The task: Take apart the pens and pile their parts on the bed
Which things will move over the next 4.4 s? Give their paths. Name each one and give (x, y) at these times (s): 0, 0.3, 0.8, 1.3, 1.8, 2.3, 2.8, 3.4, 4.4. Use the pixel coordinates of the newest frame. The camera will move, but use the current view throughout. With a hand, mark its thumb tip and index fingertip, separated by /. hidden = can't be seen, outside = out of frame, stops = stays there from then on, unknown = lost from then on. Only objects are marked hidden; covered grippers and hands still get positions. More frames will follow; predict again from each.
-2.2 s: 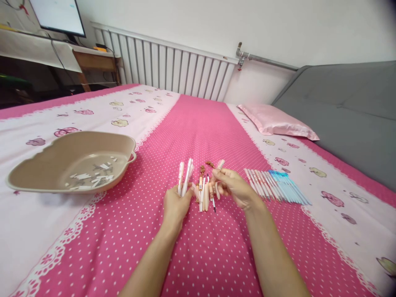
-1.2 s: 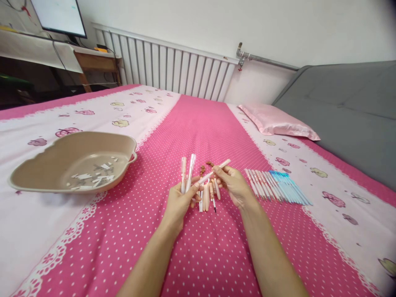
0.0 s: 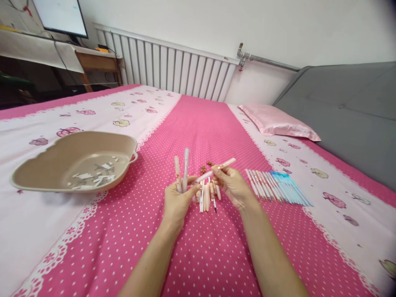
pale pink pen: (215, 171) (214, 171) (214, 171) (215, 171) (213, 172) (215, 172) (203, 178) (190, 177) hidden
white and lilac pen: (186, 169) (185, 167) (184, 169) (184, 168) (183, 168) (184, 168) (177, 167) (171, 172) (185, 174)
peach patterned pen: (178, 174) (178, 174) (173, 175) (174, 174) (175, 175) (178, 174) (171, 175) (168, 176) (180, 177)
left hand: (203, 184)/(197, 179) (194, 177)/(197, 188) (202, 183)/(196, 179) (193, 177)/(195, 188) (192, 176)/(194, 186) (197, 178)/(195, 189) (188, 176)/(189, 188) (185, 178)/(184, 187) (193, 182)/(191, 196)
right hand: (213, 168)/(213, 169) (212, 171)/(211, 168) (212, 169)/(212, 168) (213, 174)/(213, 165) (212, 173)/(214, 167) (212, 168)/(213, 170) (219, 166)/(218, 164) (233, 160)/(231, 162) unknown

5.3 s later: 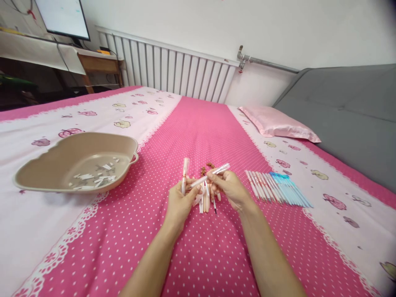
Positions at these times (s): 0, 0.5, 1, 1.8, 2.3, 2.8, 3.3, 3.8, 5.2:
white and lilac pen: (209, 175) (213, 172) (213, 172) (214, 171) (212, 172) (213, 172) (210, 172) (223, 169) hidden
peach patterned pen: (185, 176) (183, 175) (176, 175) (179, 174) (176, 175) (175, 175) (177, 174) (170, 176) (202, 185)
left hand: (204, 185)/(200, 184) (199, 179)/(201, 186) (197, 179)/(195, 181) (198, 180)/(198, 185) (202, 184)/(195, 178) (195, 179)/(194, 181) (190, 177)/(196, 188) (185, 179)/(187, 187) (202, 193)/(204, 199)
right hand: (208, 174)/(207, 176) (210, 173)/(208, 173) (211, 171)/(209, 171) (210, 171)/(209, 171) (211, 170)/(210, 171) (211, 170)/(209, 171) (218, 166)/(217, 167) (232, 160)/(229, 163) (202, 182)/(200, 182)

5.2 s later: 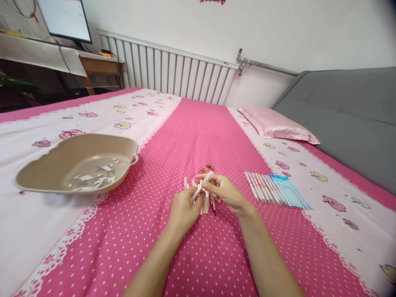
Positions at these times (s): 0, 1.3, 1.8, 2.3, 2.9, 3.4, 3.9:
peach patterned pen: (202, 186) (211, 174) (212, 173) (210, 174) (208, 176) (212, 174) (209, 177)
left hand: (201, 194)/(203, 200) (198, 183)/(198, 190) (199, 184)/(197, 189) (202, 187)/(196, 182) (191, 181)/(197, 199) (193, 182)/(197, 195) (194, 182)/(199, 196)
right hand: (201, 184)/(199, 183) (210, 171)/(209, 174) (210, 171)/(209, 174) (211, 171)/(209, 174) (208, 172)/(208, 174) (214, 168)/(213, 172) (223, 163)/(219, 167)

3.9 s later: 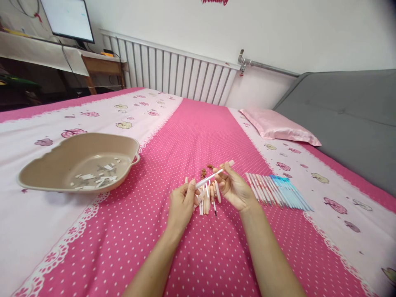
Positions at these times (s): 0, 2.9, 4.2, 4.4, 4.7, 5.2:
bunch of pink pens: (258, 187) (254, 181) (180, 190) (182, 191) (180, 187) (173, 182)
left hand: (195, 181)/(200, 196) (194, 188)/(189, 182) (189, 180)/(190, 175) (198, 183)/(196, 181) (204, 184)/(196, 181) (197, 181)/(190, 175)
right hand: (224, 163)/(221, 167) (254, 189)/(262, 184) (205, 174)/(203, 169) (210, 171)/(211, 169) (209, 170)/(209, 169) (208, 170)/(207, 173)

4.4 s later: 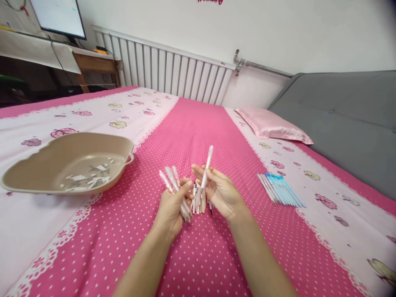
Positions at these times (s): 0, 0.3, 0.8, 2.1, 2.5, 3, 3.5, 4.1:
bunch of pink pens: (176, 191) (174, 187) (167, 182) (172, 184) stops
left hand: (193, 182)/(191, 181) (198, 184)/(191, 180) (192, 180)/(185, 174) (187, 176)/(189, 187) (196, 183)/(189, 180) (197, 184)/(187, 176) (188, 175)/(189, 187) (188, 177)/(189, 187)

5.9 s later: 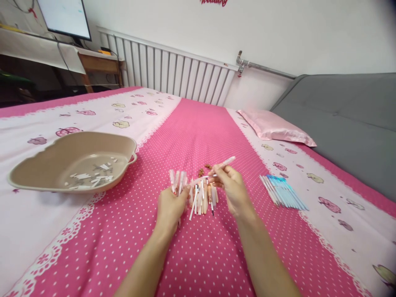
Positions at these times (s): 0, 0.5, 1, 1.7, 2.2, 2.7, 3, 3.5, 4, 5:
bunch of pink pens: (178, 186) (169, 184) (189, 191) (186, 187) (173, 183) stops
pink patterned pen: (220, 167) (197, 196) hidden hidden hidden hidden hidden hidden hidden hidden
white and pink pen: hidden hidden (193, 191) (201, 187) (211, 173) stops
left hand: (191, 187)/(188, 198) (185, 181)/(181, 191) (206, 196)/(205, 192) (207, 190)/(207, 187) (198, 184)/(191, 178) (193, 181)/(191, 184) (188, 176)/(190, 187) (191, 178)/(192, 188) (189, 177)/(190, 187) (188, 176)/(190, 186)
right hand: (215, 165)/(213, 170) (190, 189)/(199, 200) (193, 185)/(191, 186) (197, 183)/(196, 184) (211, 167)/(212, 168) (207, 171)/(210, 171) (207, 175)/(211, 168) (208, 171)/(212, 170) (210, 170)/(209, 169) (208, 173)/(210, 169)

